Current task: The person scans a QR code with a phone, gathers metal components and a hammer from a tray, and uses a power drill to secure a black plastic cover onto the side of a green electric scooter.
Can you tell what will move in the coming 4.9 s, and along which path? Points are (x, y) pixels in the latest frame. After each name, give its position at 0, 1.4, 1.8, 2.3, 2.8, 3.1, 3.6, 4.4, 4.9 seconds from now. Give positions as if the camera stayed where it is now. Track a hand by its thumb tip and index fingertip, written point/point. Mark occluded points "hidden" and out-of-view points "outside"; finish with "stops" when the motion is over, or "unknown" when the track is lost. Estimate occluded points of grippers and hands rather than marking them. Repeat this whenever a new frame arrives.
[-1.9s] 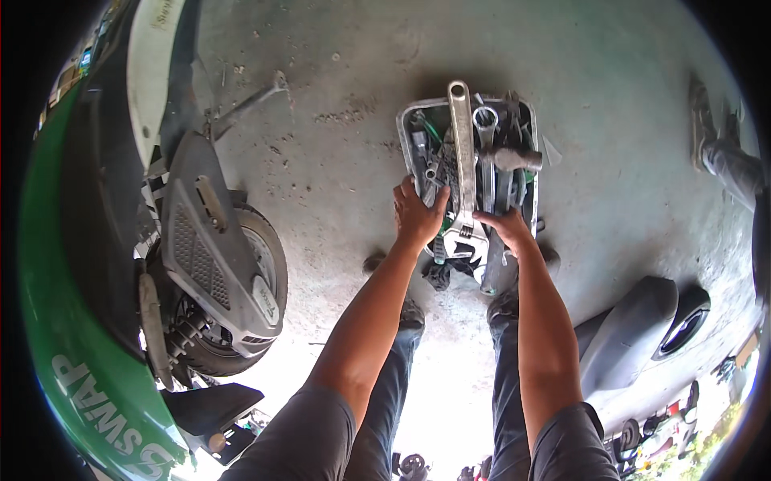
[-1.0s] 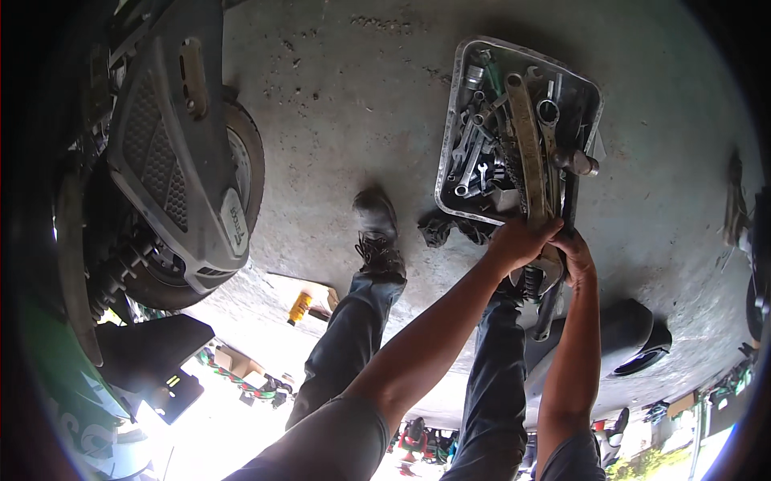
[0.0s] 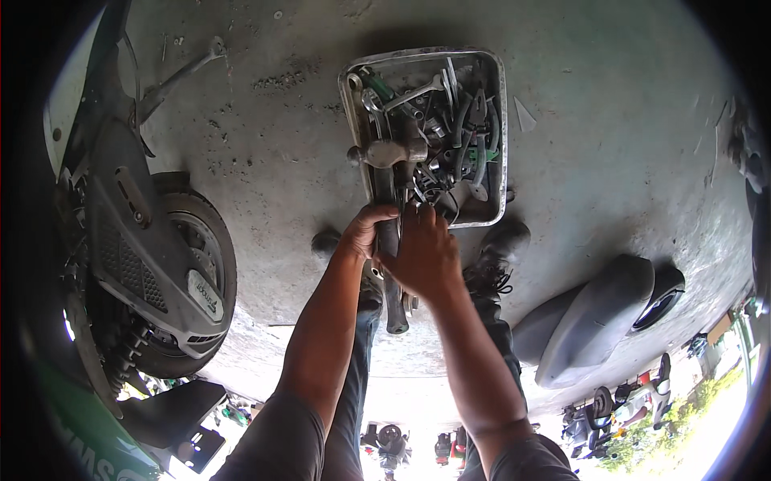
bunch of hammer and large wrenches: (387, 190) (384, 193) (381, 192) (389, 191) (393, 190) (396, 188) (393, 189) (400, 186) (406, 183)
grey-handled pliers: (477, 127) (477, 127) (477, 127) (477, 127) (477, 127) (477, 127) (477, 127) (477, 127) (502, 143)
bundle of slim metal tools: hidden (473, 177) (498, 147) (497, 139) (501, 209) (504, 216) stops
left hand: (394, 209)/(410, 199) (389, 215)/(409, 199) (387, 211)/(407, 198) (398, 207)/(416, 201) (399, 207)/(416, 198) (403, 206)/(421, 198) (401, 207)/(419, 199) (411, 203)/(425, 199) (427, 195)/(434, 195)
right hand: (397, 245)/(417, 207) (496, 169)/(492, 151) (471, 166)/(469, 160) (463, 152)/(469, 154) (481, 203)/(479, 196) (473, 168)/(473, 166) (467, 172)/(472, 171) (461, 135)/(472, 132) (529, 124)/(529, 123)

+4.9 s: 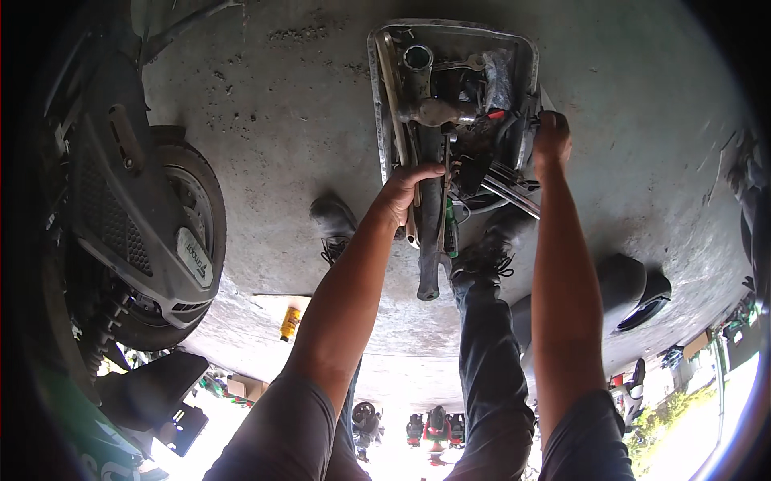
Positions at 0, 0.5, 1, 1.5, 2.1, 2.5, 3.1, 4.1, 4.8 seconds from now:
bunch of hammer and large wrenches: (422, 154) (433, 125) (453, 159) (453, 159) hidden hidden hidden hidden hidden
small metal bolt: hidden hidden hidden outside outside (164, 469) hidden hidden hidden
left hand: (445, 168)/(449, 169) (461, 194)/(440, 161) unknown
right hand: (549, 115)/(548, 114) (515, 187)/(503, 177) unknown

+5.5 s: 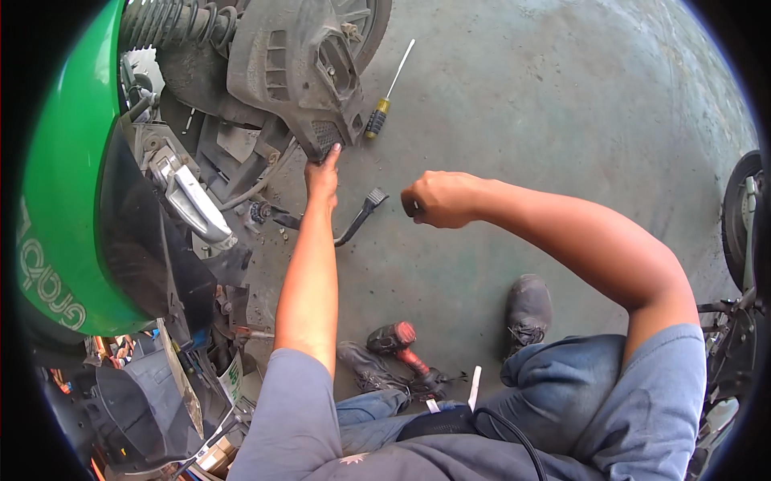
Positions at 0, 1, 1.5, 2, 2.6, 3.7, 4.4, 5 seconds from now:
small metal bolt: hidden hidden hidden hidden (342, 115) (318, 169) (294, 174) (277, 172)
black plastic swingarm cover: (301, 72) (315, 125) (298, 112) (289, 114) (286, 102) (272, 130) (267, 126) (269, 116)
left hand: (341, 147)/(329, 144) (314, 202)/(295, 189) (270, 195)/(257, 188) (251, 188)/(247, 170) (241, 168)/(233, 156) (257, 155)/(235, 139) (249, 141)/(228, 137) (248, 142)/(226, 140)
right hand: (420, 217)/(416, 212) (347, 162)/(345, 163) (306, 163)/(315, 167) (319, 118)/(334, 120) (314, 98)/(336, 112) (315, 173)/(324, 162) (293, 179)/(304, 166) (279, 179)/(287, 168)

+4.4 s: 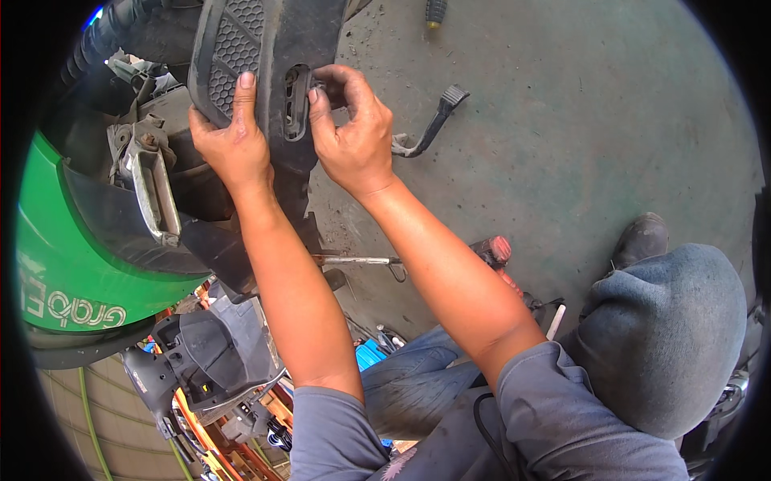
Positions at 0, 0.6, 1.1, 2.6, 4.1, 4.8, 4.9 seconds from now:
small metal bolt: (317, 89) (297, 93) (294, 88) (291, 91) (298, 87) hidden hidden
black plastic swingarm cover: (267, 48) (266, 38) (266, 37) (269, 36) (283, 15) (302, 84) (317, 94)
left hand: (248, 73)/(228, 77) (246, 74)/(224, 82) (245, 75)/(224, 81) (244, 78)/(220, 83) (251, 78)/(223, 85) (263, 61)/(212, 69) (270, 52)/(219, 65)
right hand: (317, 96)/(327, 77) (302, 100)/(307, 85) (300, 98)/(305, 80) (299, 99)/(305, 83) (303, 95)/(306, 79) (303, 79)/(313, 59) (315, 82)/(326, 56)

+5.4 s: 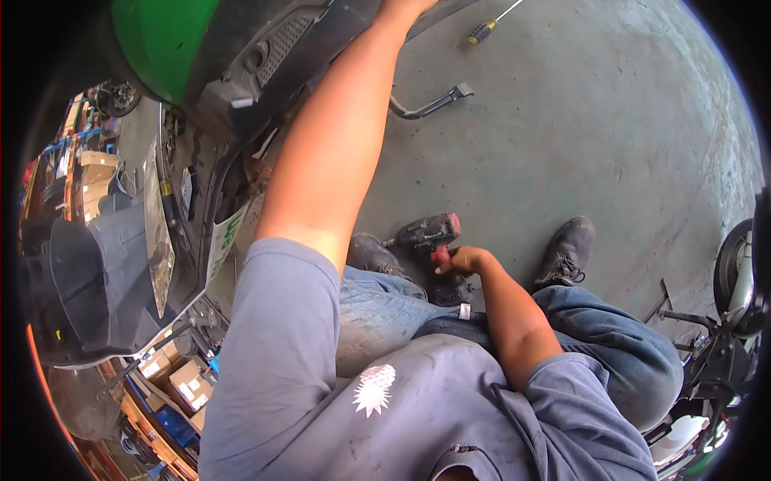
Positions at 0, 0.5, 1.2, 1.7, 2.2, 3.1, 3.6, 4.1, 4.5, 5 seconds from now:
red and black cordless drill: (440, 250) (469, 210) (511, 189) (515, 189) (512, 187) (481, 108) (484, 107) (498, 81) (496, 73) (469, 73)
chrome socket: hidden (414, 188) (424, 170) (431, 158) hidden hidden hidden hidden (483, 177) (483, 177)
chrome socket: hidden (435, 242) (435, 242) (435, 242) (440, 230) (396, 54) (404, 37) (449, 7) (450, 3) (426, 13)
left hand: outside outside (483, 115)/(488, 94) (430, 170)/(431, 157) (444, 247)/(429, 240) (370, 56)/(379, 55) (386, 38)/(401, 41) (412, 18)/outside (412, 15)/outside (399, 20)/outside
right hand: (437, 273)/(443, 263) (462, 209)/(465, 203) (504, 176)/(498, 186) (508, 180)/(506, 189) (505, 178)/(504, 184) (448, 119)/(448, 121) (447, 122)/(446, 124) (449, 92)/(447, 87) (442, 86)/(440, 84) (423, 94)/(427, 85)

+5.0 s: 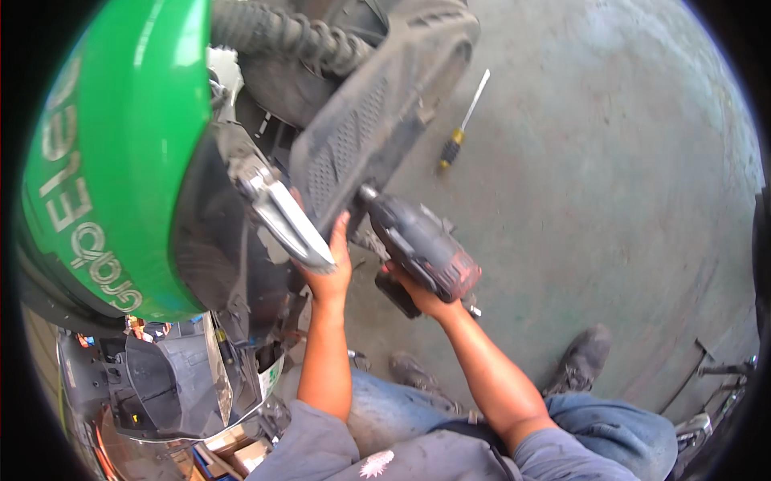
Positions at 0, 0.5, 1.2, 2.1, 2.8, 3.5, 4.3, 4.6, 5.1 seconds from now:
black plastic swingarm cover: (371, 120) (397, 130) (408, 126) (413, 106) (394, 113) (373, 186) hidden hidden hidden
red and black cordless drill: (418, 250) (406, 251) (395, 252) (480, 186) (495, 180) (511, 168) (574, 220) (569, 229) (531, 280)
chrome socket: (367, 194) (356, 192) (356, 191) (421, 114) (432, 113) (481, 159) (518, 200) (519, 216) (485, 251)
small silvery packet: hidden hidden hidden hidden hidden hidden (240, 347) (236, 317) hidden
left hand: (345, 214)/(295, 190) (343, 213)/(289, 190) (337, 214)/(285, 190) (347, 211)/(293, 191) (348, 212)/(296, 194) (355, 232)/(308, 207) (244, 368)/(228, 354) (241, 338)/(230, 326) (208, 267)/(211, 270)
right hand: (394, 266)/(396, 255) (396, 275)/(397, 256) (400, 268)/(408, 243) (460, 202)/(465, 189) (474, 194)/(480, 182) (472, 176)/(474, 164) (557, 221)/(556, 220) (557, 231)/(561, 232) (489, 208)/(503, 182)

